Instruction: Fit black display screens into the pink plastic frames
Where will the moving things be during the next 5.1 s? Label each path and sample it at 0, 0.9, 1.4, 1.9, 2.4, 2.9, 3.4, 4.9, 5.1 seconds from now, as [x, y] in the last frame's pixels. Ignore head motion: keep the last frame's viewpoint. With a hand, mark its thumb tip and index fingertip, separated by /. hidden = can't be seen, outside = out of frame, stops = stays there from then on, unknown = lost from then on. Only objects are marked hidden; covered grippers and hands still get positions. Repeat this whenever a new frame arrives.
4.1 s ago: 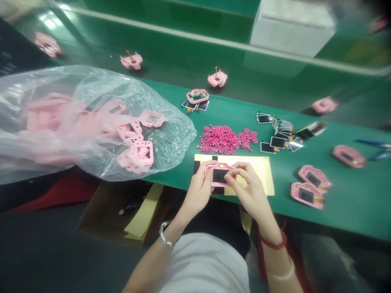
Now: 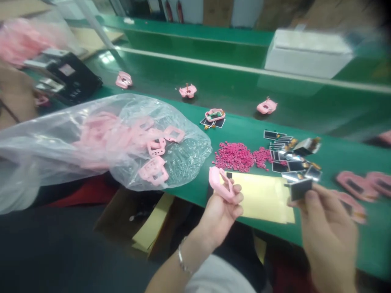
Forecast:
pink plastic frame: [222, 184] [239, 210] [237, 207] [230, 190] [230, 177] [234, 171] [236, 175] stops
black display screen: hidden [241, 209] [241, 203] [234, 183] [231, 170] [234, 166] [236, 171] [236, 175] [235, 174]
small magenta button: hidden hidden hidden hidden hidden [226, 190] [229, 193] [228, 181] [228, 181]
left hand: [233, 188]/[231, 184] [237, 195]/[241, 196] [236, 197]/[236, 197] [223, 188]/[225, 185] [223, 177]/[226, 177] [225, 185]/[225, 174] [229, 192]/[228, 178] [231, 181]/[237, 177] [231, 182]/[236, 176]

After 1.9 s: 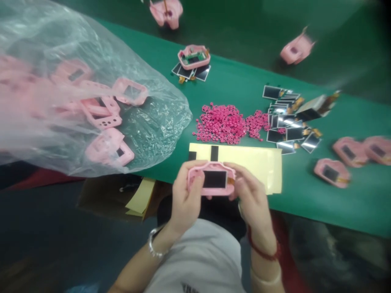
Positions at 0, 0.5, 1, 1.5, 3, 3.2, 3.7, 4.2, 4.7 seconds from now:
pink plastic frame: [211, 179] [212, 156] [218, 150] [221, 155] [220, 160] [219, 159] [278, 166] [340, 174] [340, 174]
pink plastic frame: [130, 91] [130, 91] [130, 91] [130, 91] [130, 91] [130, 91] [130, 91] [148, 96] [168, 122]
black display screen: [214, 179] [213, 155] [218, 148] [221, 155] [220, 161] [219, 161] [261, 166] [302, 171] [336, 176]
small magenta button: hidden hidden [207, 171] [211, 175] [212, 158] [211, 158] hidden hidden hidden
left hand: [203, 170]/[207, 165] [204, 155]/[209, 153] [206, 169]/[206, 151] [212, 175]/[211, 155] [215, 159]/[223, 152] [215, 159]/[223, 151] [165, 137]/[168, 125] [157, 109]/[156, 118] [156, 112]/[151, 113]
right hand: [233, 172]/[227, 165] [243, 140]/[241, 138] [214, 172]/[214, 176] [217, 176]/[219, 178] [231, 166]/[229, 171] [233, 169]/[232, 167] unknown

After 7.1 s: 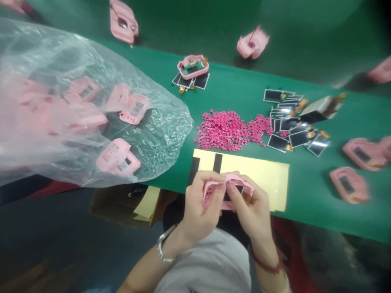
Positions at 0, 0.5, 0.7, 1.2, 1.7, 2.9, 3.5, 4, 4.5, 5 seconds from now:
pink plastic frame: [227, 192] [216, 176] [221, 177] [206, 164] [222, 173] hidden hidden [345, 193] stops
pink plastic frame: hidden hidden hidden hidden hidden hidden hidden hidden [177, 164] [189, 170]
black display screen: [232, 192] [217, 176] [226, 174] [209, 164] [223, 174] hidden hidden [342, 193] stops
black display screen: hidden hidden hidden hidden hidden [278, 143] [278, 143] [278, 143] [285, 151] [299, 164]
clear plastic bag of pink frames: [81, 104] [81, 104] [81, 104] [81, 104] [81, 104] [81, 104] hidden hidden [46, 133] [46, 133]
small magenta button: hidden [256, 140] [217, 172] [192, 158] [210, 164] hidden hidden hidden hidden hidden
left hand: [222, 185]/[222, 182] [208, 166]/[209, 166] [207, 164]/[218, 167] [203, 160]/[204, 158] [216, 164]/[220, 160] [142, 124]/[145, 126] unknown
right hand: [228, 186]/[219, 186] [257, 145]/[252, 138] [226, 186]/[215, 182] [236, 190]/[230, 180] [238, 180]/[237, 182] unknown

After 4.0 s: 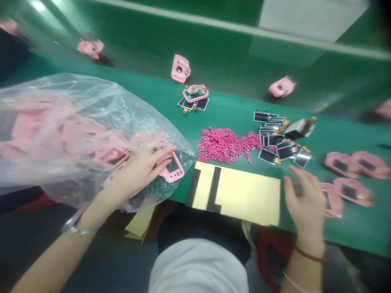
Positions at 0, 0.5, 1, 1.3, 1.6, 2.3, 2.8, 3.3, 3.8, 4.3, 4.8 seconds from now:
pink plastic frame: hidden [179, 174] [190, 179] [219, 190] [219, 207] [218, 202] [222, 197] [220, 204] [213, 193] [222, 193] [224, 199]
black display screen: [268, 155] [275, 163] [285, 174] [254, 203] [220, 207] [221, 203] [226, 198] [224, 204] [214, 194] [219, 195] [224, 196]
small magenta button: hidden hidden hidden hidden hidden hidden hidden hidden [245, 159] [213, 187] [212, 190]
right hand: [290, 179]/[291, 168] [277, 169]/[277, 157] [292, 177]/[284, 171] [261, 206]/[259, 189] [236, 208]/[221, 194] [231, 206]/[222, 192] [230, 194]/[232, 178] [223, 195]/[215, 193] [248, 158]/[248, 157] [217, 205]/[208, 200] [218, 215]/[207, 208]

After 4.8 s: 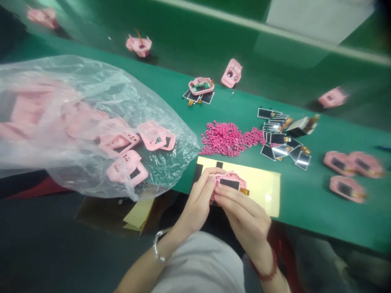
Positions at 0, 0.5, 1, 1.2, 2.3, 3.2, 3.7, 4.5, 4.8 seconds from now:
pink plastic frame: [230, 186] [227, 184] [222, 169] [221, 168] [227, 183] [307, 186] [335, 198] stops
pink plastic frame: [152, 135] [152, 135] [152, 135] [152, 135] [152, 135] [153, 133] [159, 142] [160, 160] [196, 173]
black display screen: [230, 185] [229, 184] [223, 170] [222, 169] [227, 183] [304, 187] [332, 199] stops
black display screen: hidden hidden hidden hidden hidden hidden hidden [284, 165] [299, 168]
small magenta button: [217, 180] [218, 179] hidden hidden [216, 173] [292, 176] hidden hidden hidden
left hand: [217, 174]/[228, 175] [218, 175]/[229, 176] [217, 168]/[221, 161] [216, 165]/[219, 159] [220, 175]/[224, 169] [169, 151]/[172, 146] [159, 137]/[156, 134] [179, 173]/[177, 157] [208, 174]/[205, 168]
right hand: [221, 203]/[213, 195] [220, 202]/[211, 193] [229, 213]/[228, 210] [229, 206]/[227, 200] [264, 179]/[257, 187] [307, 186]/[312, 185] [283, 152]/[293, 142] [287, 172]/[285, 162] [304, 172]/[295, 167]

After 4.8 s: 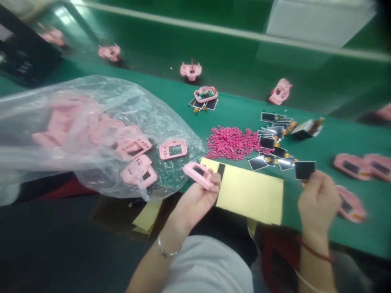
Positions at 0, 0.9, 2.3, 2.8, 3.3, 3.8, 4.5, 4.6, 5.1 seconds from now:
pink plastic frame: [200, 175] [227, 193] [225, 184] [223, 186] [213, 183] [214, 209] [213, 207] [212, 203] [223, 187]
black display screen: [305, 170] [226, 195] [231, 188] [227, 187] [215, 183] [215, 211] [214, 208] [213, 204] [224, 188]
small black foam pad: hidden hidden hidden [222, 166] [221, 168] [220, 169] [219, 174] [228, 172] [227, 189]
left hand: [213, 176]/[209, 170] [217, 178]/[226, 179] [227, 173]/[229, 175] [222, 175]/[220, 178] [205, 176]/[204, 174] [215, 200]/[219, 202] [214, 196]/[217, 198] [213, 190]/[215, 191] [216, 176]/[220, 175]
right hand: [310, 174]/[300, 169] [238, 199]/[229, 188] [235, 191]/[233, 184] [233, 181]/[222, 175] [239, 178]/[228, 174] [222, 175]/[223, 167] [224, 177]/[222, 174] [233, 175]/[232, 177] [231, 187]/[229, 191]

